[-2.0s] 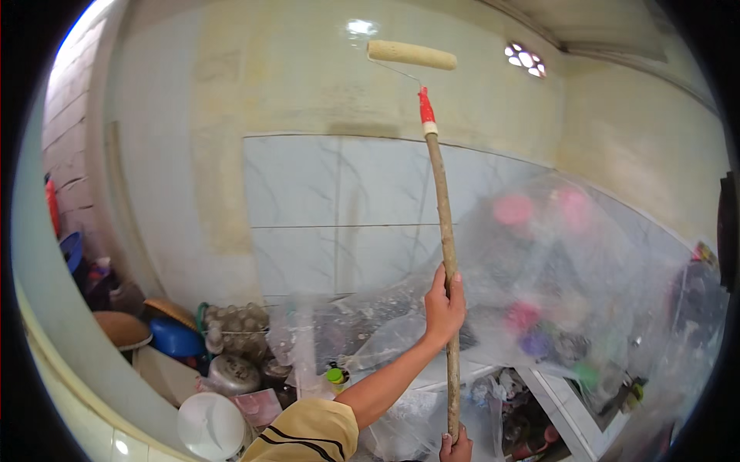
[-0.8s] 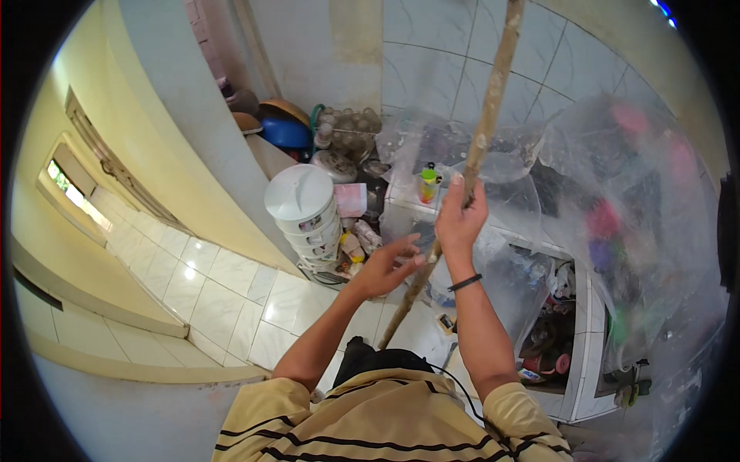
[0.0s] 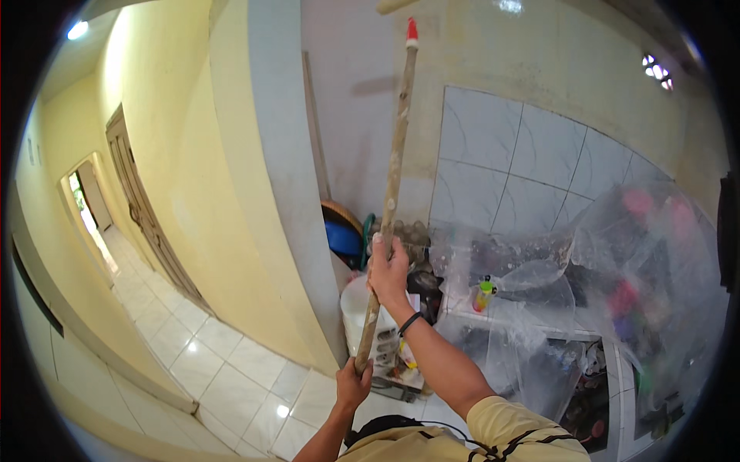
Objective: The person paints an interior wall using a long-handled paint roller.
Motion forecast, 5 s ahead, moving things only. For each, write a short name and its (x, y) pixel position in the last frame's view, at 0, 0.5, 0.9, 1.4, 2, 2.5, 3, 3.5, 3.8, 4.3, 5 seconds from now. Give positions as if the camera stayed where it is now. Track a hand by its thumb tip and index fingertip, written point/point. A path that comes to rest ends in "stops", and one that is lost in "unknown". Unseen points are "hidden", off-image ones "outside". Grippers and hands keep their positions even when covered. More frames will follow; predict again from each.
paint roller on a long wooden pole: (390, 206) (361, 193) (359, 197) (363, 214) (361, 230) (355, 236) (355, 239) (357, 236) (358, 232) (359, 205) (360, 227)
left hand: (371, 361)/(362, 368) (332, 366)/(324, 371) (322, 357)/(314, 362) (310, 350)/(302, 357) (297, 349)/(290, 356) (294, 354)/(285, 358) (299, 351)/(290, 355) (305, 347)/(296, 351) (305, 348)/(297, 353) (311, 329)/(302, 336) (303, 339)/(295, 344)
right hand: (379, 237)/(376, 241) (354, 207)/(352, 211) (350, 211)/(350, 214) (355, 226)/(353, 230) (353, 240)/(353, 244) (352, 247)/(349, 253) (350, 250)/(347, 256) (353, 246)/(350, 253) (353, 242)/(350, 249) (356, 215)/(353, 220) (354, 240)/(351, 245)

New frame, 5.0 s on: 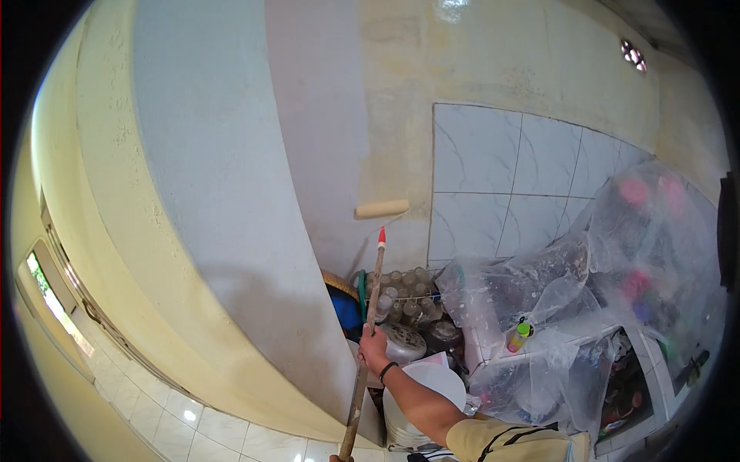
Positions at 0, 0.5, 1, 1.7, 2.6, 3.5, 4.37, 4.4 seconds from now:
paint roller on a long wooden pole: (372, 310) (374, 317) (372, 277) (372, 243) (377, 286) (367, 174) (372, 256) (374, 259)
left hand: (351, 459)/outside (349, 460)/outside (345, 445)/(338, 454) (352, 443)/(340, 450) outside (336, 459)/(326, 455) outside outside
right hand: (365, 324)/(363, 330) (368, 327)/(365, 334) (365, 291)/(363, 297) (365, 257)/(364, 263) (370, 297)/(370, 305) (362, 182)/(361, 193) (367, 263)/(368, 272) (368, 268)/(368, 277)

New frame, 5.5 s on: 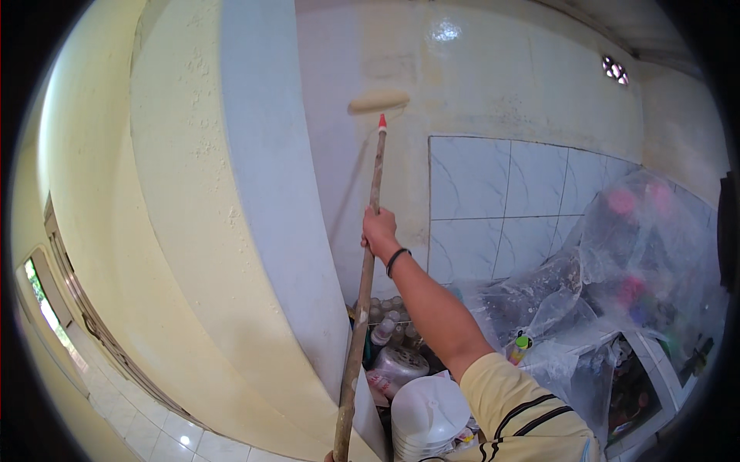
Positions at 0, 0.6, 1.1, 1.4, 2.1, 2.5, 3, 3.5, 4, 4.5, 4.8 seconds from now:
paint roller on a long wooden pole: (375, 199) (363, 137) (370, 173) (378, 214) (369, 220) (363, 143) (339, 116) (343, 56) (340, 124) (342, 208) (343, 165)
left hand: outside/(333, 455) (340, 407)/(321, 408) (344, 454)/(334, 460) outside outside (324, 429)/(312, 423) (299, 366)/(276, 338) (298, 320)/(282, 280) (312, 381)/(300, 354) (320, 458)/(308, 443) (305, 436)/(292, 419)
right hand: (368, 205)/(368, 216) (357, 109)/(357, 119) (362, 179)/(363, 191) (369, 220)/(371, 227) (357, 243)/(375, 224) (350, 163)/(368, 145) (338, 85)/(343, 78) (336, 36)/(333, 37) (335, 94)/(348, 82) (343, 160)/(364, 138) (337, 124)/(360, 107)

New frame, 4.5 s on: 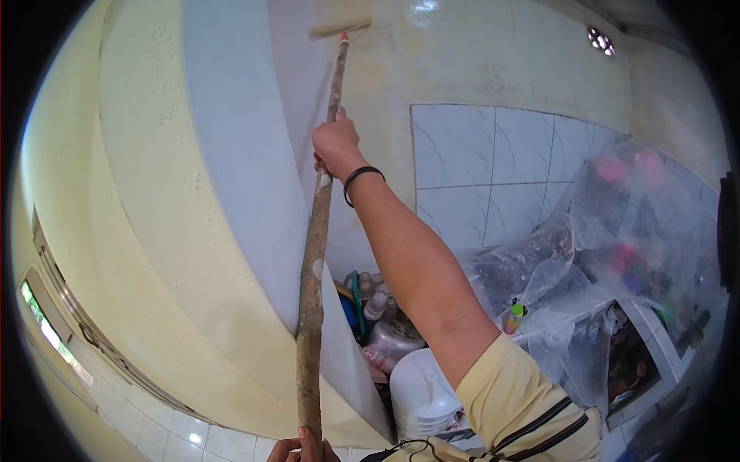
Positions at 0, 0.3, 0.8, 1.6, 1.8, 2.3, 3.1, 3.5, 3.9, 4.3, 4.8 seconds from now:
paint roller on a long wooden pole: (325, 177) (323, 131) (302, 48) (305, 131) (302, 152) (296, 172) (319, 83) (345, 92) (373, 130) (402, 176) (451, 196)
left hand: (321, 445)/(307, 430) (302, 424)/(286, 406) (262, 305)/(244, 262) outside/(235, 461) outside outside (363, 345)/(334, 318) (412, 318)/(395, 310) (465, 387)/(447, 377) (483, 394)/(463, 388) (456, 263)/(450, 275)
right hand: (325, 130)/(346, 107) (318, 94)/(341, 77) (295, 26)/(291, 29) (303, 90)/(299, 93) (300, 111)/(298, 110) (304, 126)/(306, 128) (306, 53)/(308, 54) (326, 64)/(329, 51) (371, 140)/(375, 118) (397, 196)/(401, 184) (464, 241)/(461, 220)

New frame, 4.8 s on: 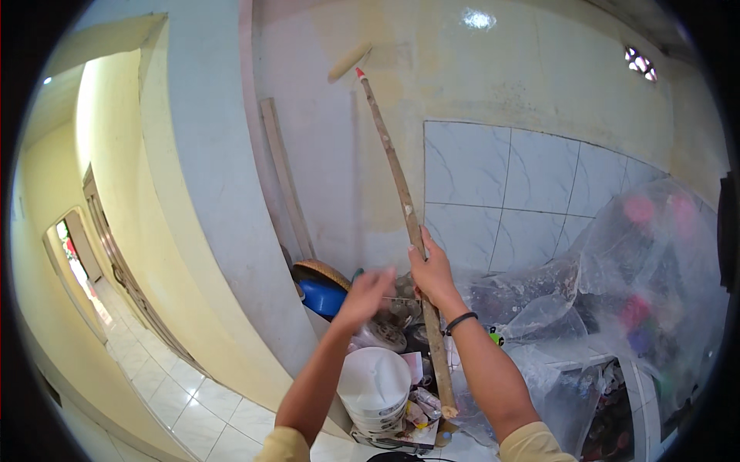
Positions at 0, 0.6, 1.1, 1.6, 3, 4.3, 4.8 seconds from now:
paint roller on a long wooden pole: (408, 210) (413, 158) (356, 122) (347, 118) (385, 140) (422, 204) (394, 174)
left hand: (392, 270)/(397, 282) (427, 167)/(422, 175) (356, 97)/(347, 101) (343, 93)/(334, 95) (401, 140)/(390, 147) (442, 221)/(429, 223) (412, 183)/(402, 189)
right hand: (411, 253)/(419, 234) (450, 261)/(456, 233) (371, 172)/(377, 155) (357, 163)/(365, 150) (439, 230)/(439, 208) (473, 327)/(474, 300) (448, 283)/(450, 258)

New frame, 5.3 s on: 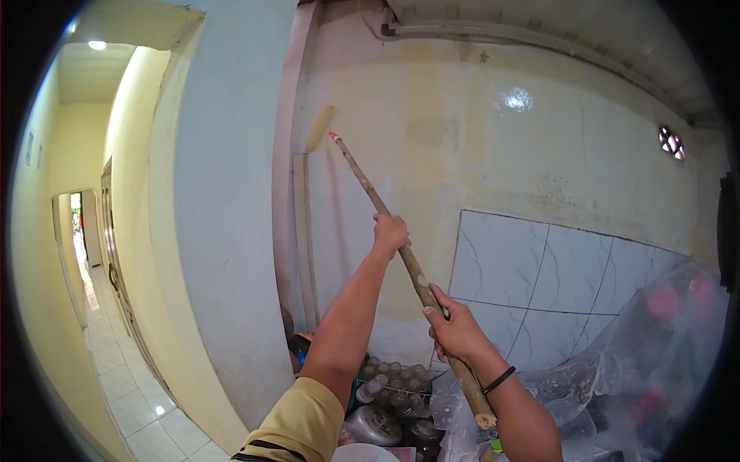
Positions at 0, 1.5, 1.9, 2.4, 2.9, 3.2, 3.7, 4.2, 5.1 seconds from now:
paint roller on a long wooden pole: (383, 210) (455, 315) (392, 259) (448, 295) (517, 360) (495, 343) (418, 275) (444, 288) (490, 339)
left hand: (396, 214)/(387, 220) (472, 325)/(462, 331) (408, 264)/(397, 270) (462, 299)/(449, 304) (533, 369)/(521, 374) (510, 347)/(500, 353) (434, 277)/(427, 283) (461, 287)/(451, 294) (510, 340)/(501, 348)
right hand: (427, 315)/(431, 290) (501, 443)/(507, 412) (442, 368)/(446, 341) (506, 413)/(508, 383) outside/(565, 448) (547, 460)/(552, 430) (491, 373)/(490, 345) (522, 387)/(518, 358) (566, 448)/(567, 416)

